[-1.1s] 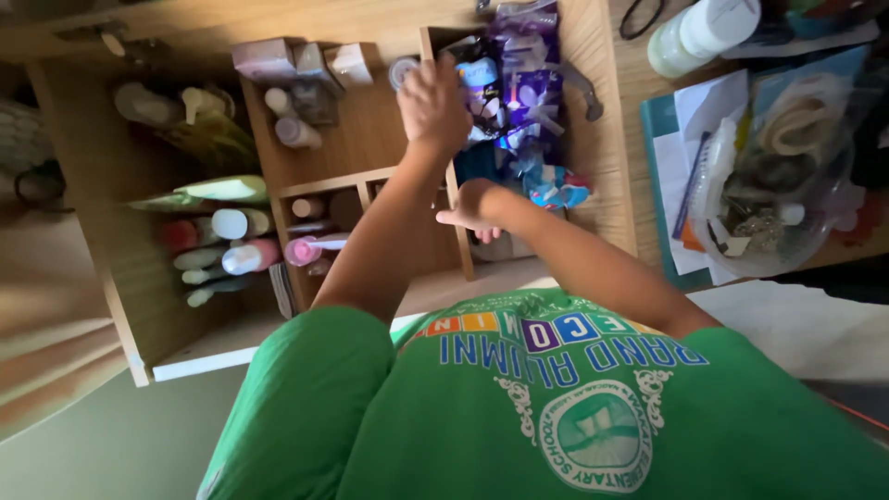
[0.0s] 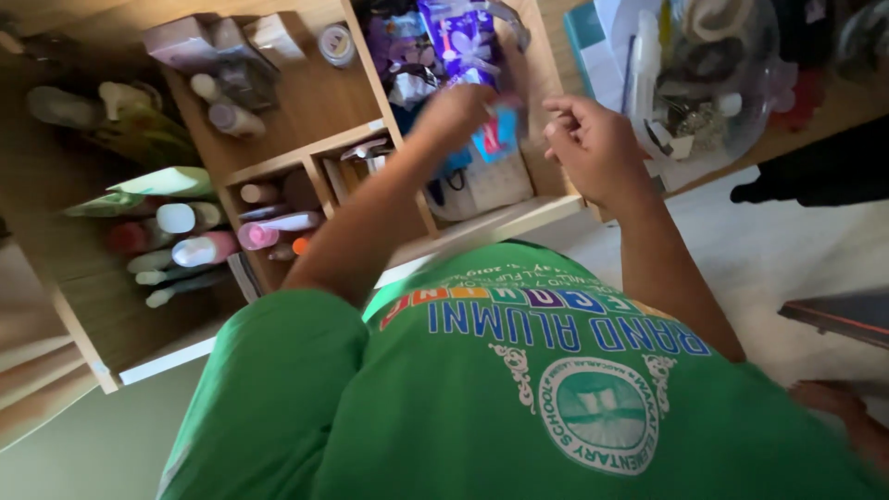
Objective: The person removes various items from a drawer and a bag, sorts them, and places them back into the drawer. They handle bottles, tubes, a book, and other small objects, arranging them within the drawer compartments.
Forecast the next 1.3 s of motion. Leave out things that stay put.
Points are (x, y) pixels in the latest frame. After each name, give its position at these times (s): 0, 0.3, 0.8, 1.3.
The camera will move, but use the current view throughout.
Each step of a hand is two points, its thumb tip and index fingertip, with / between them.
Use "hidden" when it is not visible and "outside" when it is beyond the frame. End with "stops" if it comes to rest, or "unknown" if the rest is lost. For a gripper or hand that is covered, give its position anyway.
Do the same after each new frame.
blue and red plastic packet: (495, 131) (494, 104) (480, 103) (488, 110)
left hand: (489, 116)/(497, 107) (477, 82)/(466, 72) (458, 59)/(450, 61) (496, 159)/(482, 110)
right hand: (550, 131)/(547, 107) (522, 123)/(547, 87) (497, 103)/(492, 84) (487, 133)/(492, 99)

